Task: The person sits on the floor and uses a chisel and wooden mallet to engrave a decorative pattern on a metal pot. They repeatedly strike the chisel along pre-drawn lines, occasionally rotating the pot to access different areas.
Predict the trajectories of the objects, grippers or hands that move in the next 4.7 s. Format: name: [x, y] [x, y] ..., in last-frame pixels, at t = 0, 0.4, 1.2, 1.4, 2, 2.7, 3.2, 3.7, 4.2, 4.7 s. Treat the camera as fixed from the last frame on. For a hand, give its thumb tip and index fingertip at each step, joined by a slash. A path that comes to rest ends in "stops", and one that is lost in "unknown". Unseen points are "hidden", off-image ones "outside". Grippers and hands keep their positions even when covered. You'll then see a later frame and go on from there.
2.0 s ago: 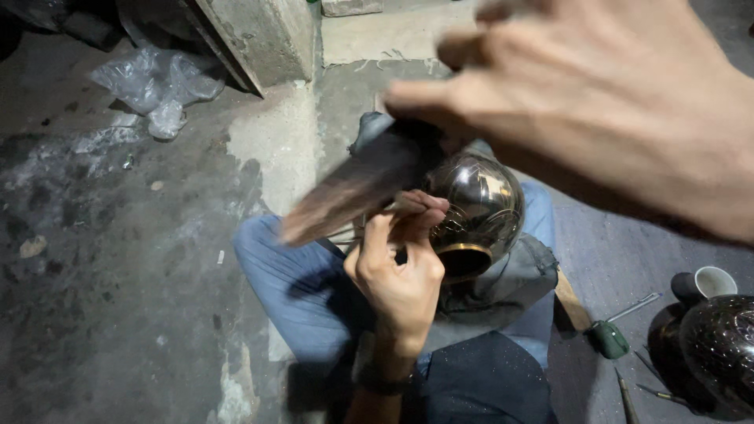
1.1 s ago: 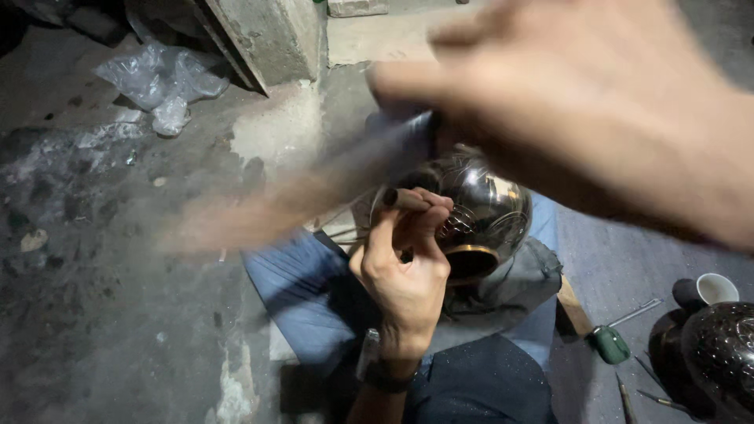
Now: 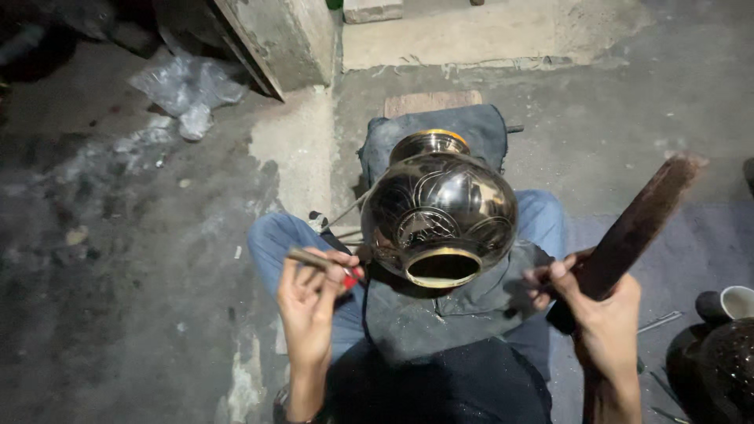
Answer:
flat wooden mallet: [624, 241] [588, 253] [655, 284] [670, 285] [663, 227] [719, 195] [709, 183] [642, 145] [649, 95] [504, 164]
slim metal chisel: [320, 263] [356, 268] [319, 257] [332, 230] [512, 221] [528, 224] [544, 207] [527, 199] [461, 200] [456, 202]
left hand: [338, 263]/[325, 253] [372, 278]/[361, 252] [335, 256]/[324, 241] [356, 239]/[346, 222] [478, 231]/[530, 204] [477, 217]/[555, 193] [497, 211]/[559, 190] [480, 209]/[526, 184] [439, 219]/[461, 190] [442, 225]/[434, 223]
right hand: [556, 268]/[562, 268] [523, 281]/[531, 282] [569, 282]/[579, 288] [589, 275]/[598, 284] [590, 246]/[604, 235] [659, 220]/[656, 199] [686, 222]/[669, 200] [681, 182]/[656, 155] [585, 133]/[555, 105] [474, 114]/[488, 110]

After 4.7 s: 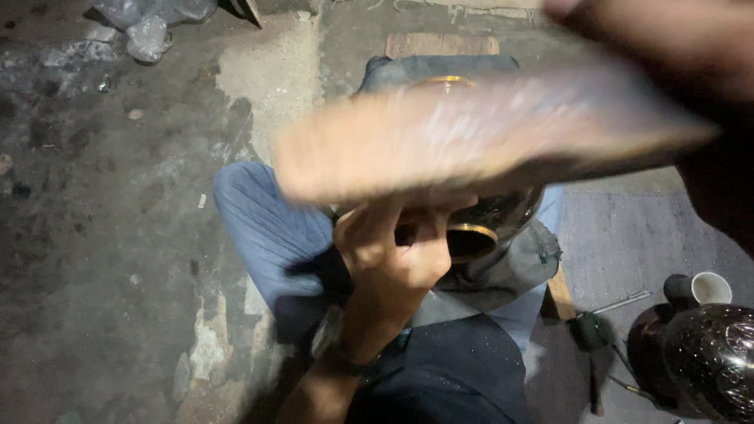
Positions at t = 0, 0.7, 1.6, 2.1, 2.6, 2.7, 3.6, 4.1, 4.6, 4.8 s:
flat wooden mallet: [530, 127] [575, 92] [677, 224] [685, 219] [651, 202] [710, 182] [454, 181] [429, 143] [447, 148] [575, 116]
slim metal chisel: [468, 167] [460, 170] [541, 202] [563, 217] [544, 211] [489, 183] [434, 196] [411, 201] [467, 210] [493, 215]
left hand: [445, 191]/[437, 188] [449, 190]/[465, 165] [485, 201]/[567, 185] [475, 206]/[582, 185] [463, 189]/[553, 181] [466, 180]/[530, 161] [422, 219]/[423, 201] [436, 202]/[423, 187] [449, 202]/[453, 186] [474, 210]/[490, 175]
right hand: [514, 59]/[517, 60] [546, 113]/[551, 67] [606, 207]/[646, 189] [645, 225]/[677, 204] [628, 215]/[671, 179] [637, 211]/[684, 169] [540, 134]/[416, 86] [590, 70]/[424, 82] [618, 136]/[505, 107] [631, 140]/[569, 82]

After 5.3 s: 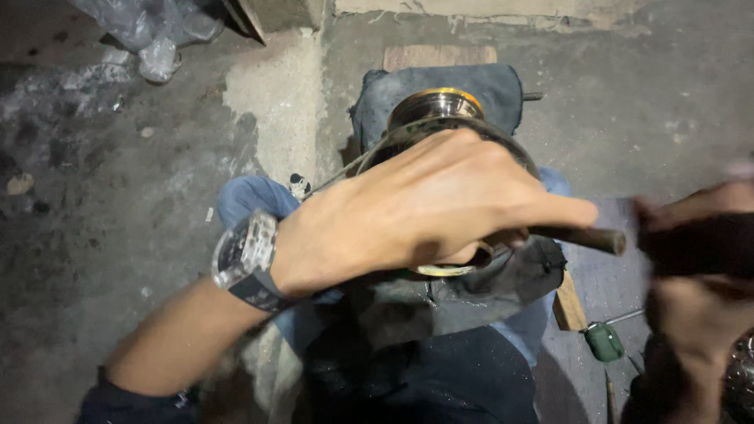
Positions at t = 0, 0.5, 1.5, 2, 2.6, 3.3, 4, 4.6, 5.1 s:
flat wooden mallet: [707, 245] [658, 259] [678, 232] [676, 241] [705, 229] [685, 128] [729, 93] [592, 64] [619, 35]
slim metal chisel: [563, 236] [563, 242] [567, 226] [585, 186] [584, 206] [561, 180] [527, 161] [481, 163] [469, 163]
left hand: [500, 212]/[616, 204] [523, 224]/[604, 226] [523, 199]/[630, 186] [525, 193]/[604, 176] [522, 189]/[600, 186] [506, 204]/[564, 176] [450, 189]/[520, 143] [452, 188]/[463, 157] [458, 177]/[455, 165]
right hand: [641, 221]/[698, 187] [600, 239]/[652, 220] [623, 238]/[662, 221] [603, 240]/[630, 219] [674, 226]/[689, 186] [672, 184]/[656, 186] [641, 126]/[627, 118] [617, 111]/[605, 97] [616, 114]/[608, 95]

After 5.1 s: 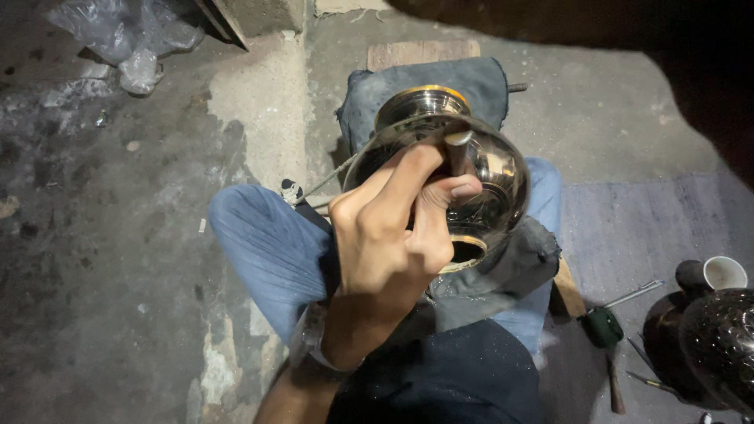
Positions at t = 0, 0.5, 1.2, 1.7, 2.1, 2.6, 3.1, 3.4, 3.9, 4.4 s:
flat wooden mallet: [601, 21] [536, 51] [708, 71] [715, 154] [718, 89] [719, 131] [664, 194] [704, 236] [676, 256] [688, 286]
slim metal chisel: [459, 159] [477, 146] [527, 152] [482, 161] [488, 173] [549, 182] [556, 203] [564, 229] [581, 239] [581, 252]
left hand: [449, 173]/[445, 161] [434, 190]/[461, 145] [475, 177]/[521, 143] [451, 174]/[498, 132] [449, 181]/[475, 157] [477, 184]/[549, 164] [491, 206]/[594, 176] [510, 208]/[584, 204] [544, 227]/[618, 227] [555, 231]/[604, 236]
right hand: [603, 100]/[594, 81] [592, 104]/[583, 80] [631, 135]/[625, 109] [655, 184]/[670, 167] [621, 159]/[632, 104] [632, 166]/[637, 84] [645, 217]/[639, 209] [633, 227]/[667, 184] [587, 244]/[639, 218] [619, 253]/[671, 245]

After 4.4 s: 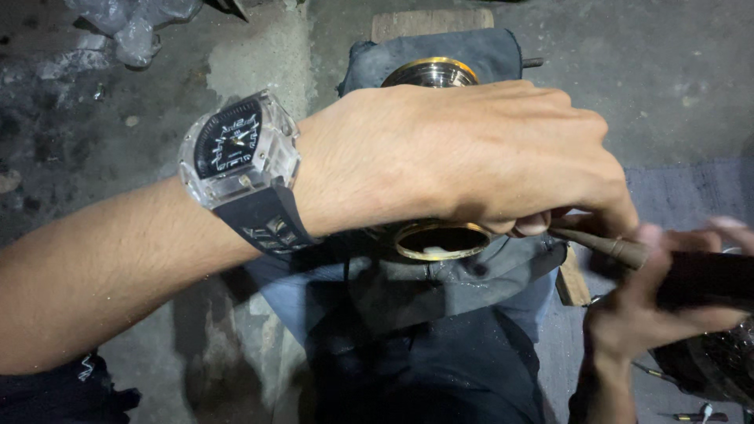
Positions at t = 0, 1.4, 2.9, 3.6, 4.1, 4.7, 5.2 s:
flat wooden mallet: [701, 278] [702, 204] [636, 212] [684, 198] [699, 216] [705, 210] [711, 189]
slim metal chisel: [591, 241] [563, 179] [599, 138] [596, 179] [584, 161] [581, 174] [572, 170]
left hand: [565, 219]/[617, 224] [517, 167]/[597, 151] [560, 168]/[636, 106] [546, 183]/[608, 160] [549, 171]/[649, 130] [512, 166]/[598, 152] [495, 157]/[590, 142]
right hand: [629, 242]/[686, 235] [649, 221]/[642, 195] [577, 223]/[602, 210] [640, 207]/[706, 178] [617, 204]/[703, 170] [636, 217]/[662, 183] [634, 210]/[692, 152]

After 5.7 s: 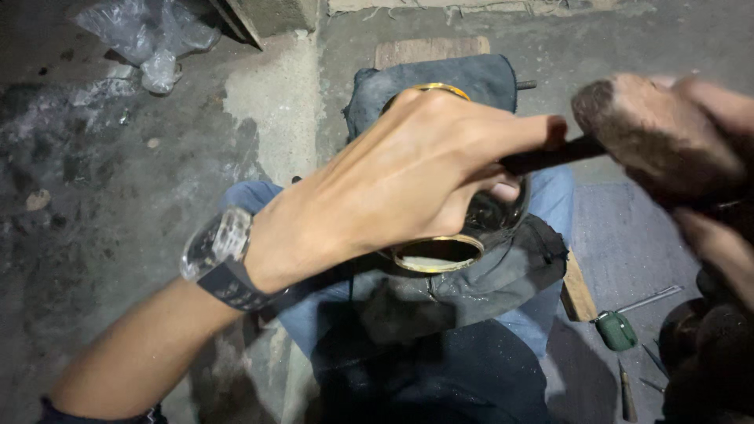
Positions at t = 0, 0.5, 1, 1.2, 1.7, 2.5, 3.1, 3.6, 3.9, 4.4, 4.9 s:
flat wooden mallet: [666, 141] [727, 160] [734, 145] [654, 112] [719, 92] [718, 123] [645, 141] [717, 197] [674, 234] [670, 229] [687, 230]
slim metal chisel: [544, 157] [549, 115] [547, 124] [552, 129] [554, 141] [553, 152] [552, 174] [558, 187] [569, 218] [574, 171] [575, 193]
left hand: [501, 177]/[537, 144] [529, 150]/[563, 89] [533, 155]/[562, 96] [529, 165]/[554, 111] [527, 168]/[556, 129] [508, 173]/[589, 121] [500, 187]/[551, 157] [512, 194]/[586, 173] [505, 211]/[612, 187] [539, 194]/[607, 143] [501, 189]/[595, 173]
right hand: [640, 191]/[666, 100] [636, 207]/[689, 152] [657, 174]/[676, 127] [650, 163]/[643, 124] [658, 164]/[652, 127] [660, 190]/[656, 106] [638, 171]/[624, 107] [654, 219]/[654, 199] [632, 237]/[682, 201] [602, 238]/[664, 208] [633, 223]/[672, 192]

